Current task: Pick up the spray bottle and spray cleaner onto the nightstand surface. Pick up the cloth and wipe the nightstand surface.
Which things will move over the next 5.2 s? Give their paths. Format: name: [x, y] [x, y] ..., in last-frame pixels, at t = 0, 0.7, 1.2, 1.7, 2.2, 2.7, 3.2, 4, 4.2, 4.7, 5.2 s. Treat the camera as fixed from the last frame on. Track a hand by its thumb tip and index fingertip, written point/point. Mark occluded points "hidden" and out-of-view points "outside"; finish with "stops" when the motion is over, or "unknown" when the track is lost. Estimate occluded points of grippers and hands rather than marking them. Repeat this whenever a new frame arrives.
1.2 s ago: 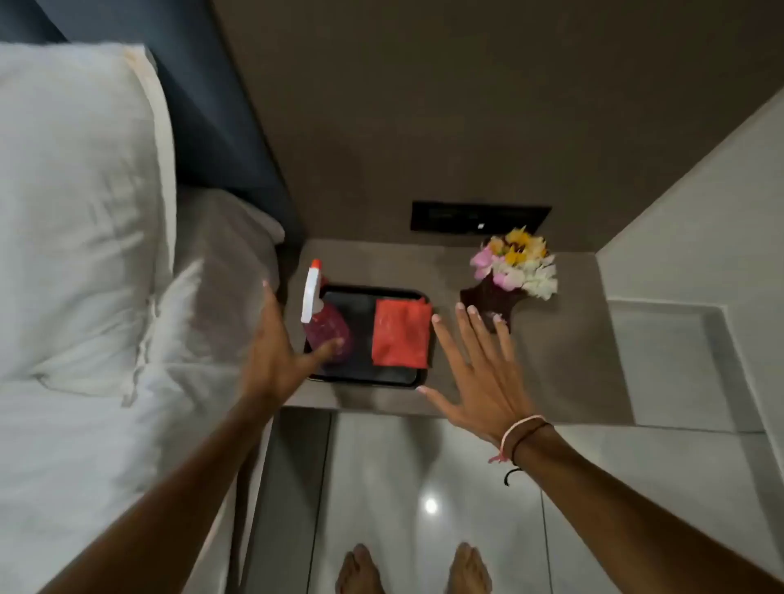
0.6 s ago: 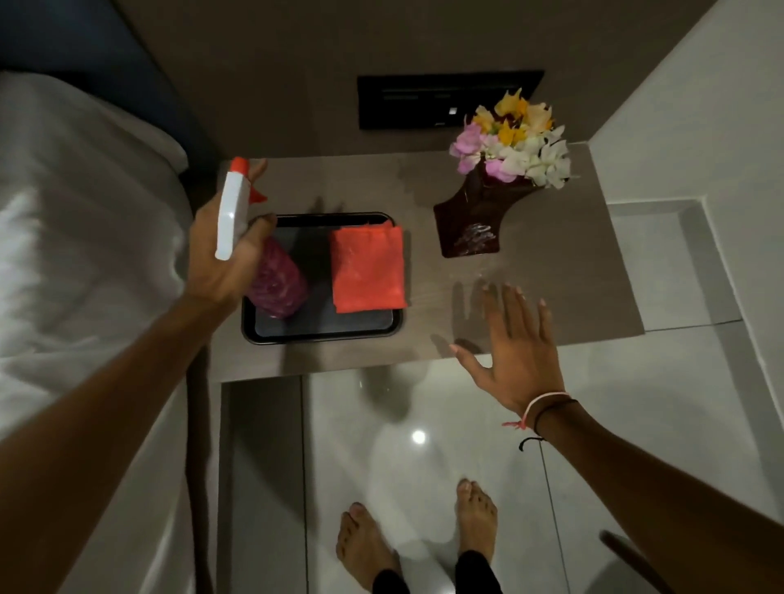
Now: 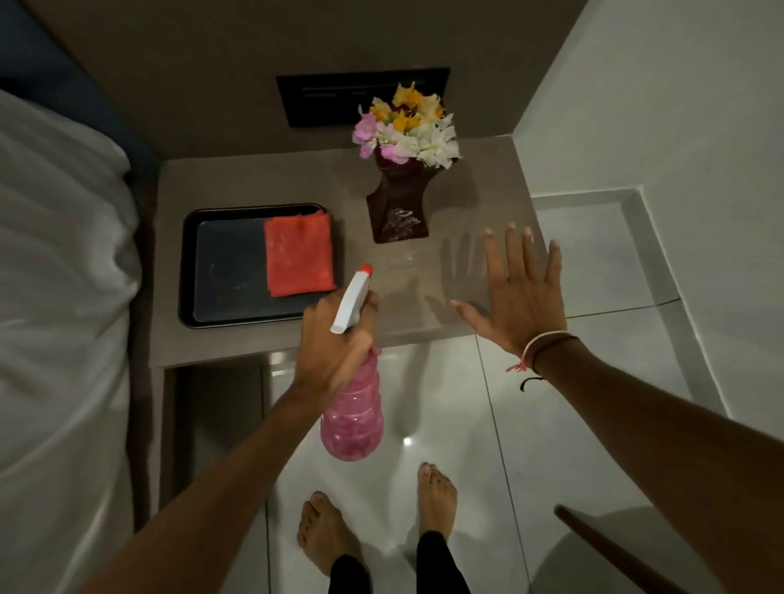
pink spray bottle: [353, 387] [368, 374] [325, 390] [189, 233] [208, 236] [221, 254] stops
red folded cloth: [299, 254] [299, 254] [299, 254] [299, 254] [295, 255] [303, 271] [358, 280] [457, 217] [417, 195] [416, 216] [441, 217]
left hand: [377, 294]/[379, 303] [401, 279]/[393, 288] [354, 296]/[344, 304] [144, 135]/[152, 153] [187, 160]/[184, 164] [226, 278]/[146, 211] [333, 302]/[305, 237] [425, 145]/[444, 91] [425, 134]/[443, 83] stops
right hand: [458, 303]/[497, 236] [468, 311]/[506, 245] [447, 322]/[483, 258] [352, 305]/[377, 251] [293, 245]/[286, 203] [288, 273]/[295, 236] [350, 276]/[376, 265] [452, 222]/[479, 196] [417, 233]/[427, 185] [400, 250]/[396, 205] [431, 240]/[457, 204]

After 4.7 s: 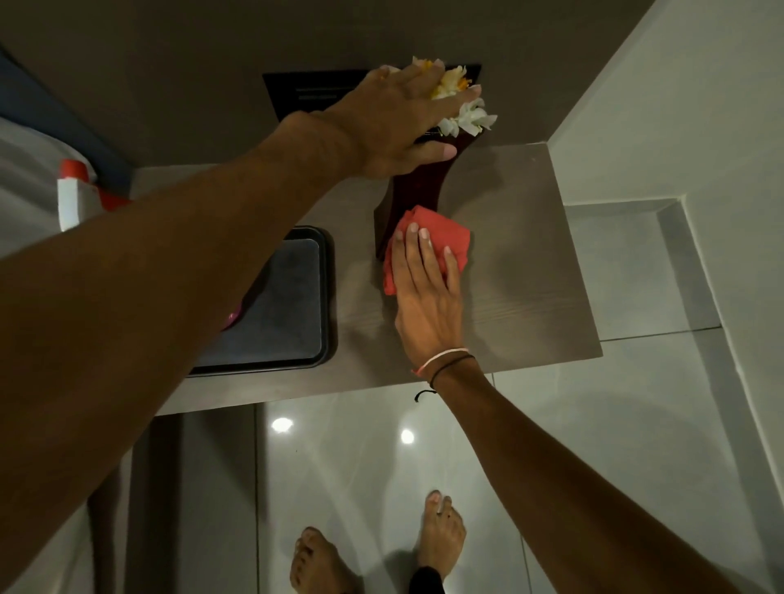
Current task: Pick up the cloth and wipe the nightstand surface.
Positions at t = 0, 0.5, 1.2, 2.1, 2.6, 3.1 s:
red folded cloth: [431, 245] [463, 256] [441, 264] [430, 287] [398, 346] [310, 297]
left hand: [447, 148]/[471, 80] [448, 151]/[472, 83] [451, 152]/[473, 82] [452, 166]/[475, 97] [443, 201]/[445, 114] [269, 311]/[255, 298]
right hand: [410, 290]/[406, 235] [449, 288]/[485, 244] [435, 299]/[469, 255] [396, 334]/[401, 290] [412, 335]/[406, 319] [350, 289]/[346, 287]

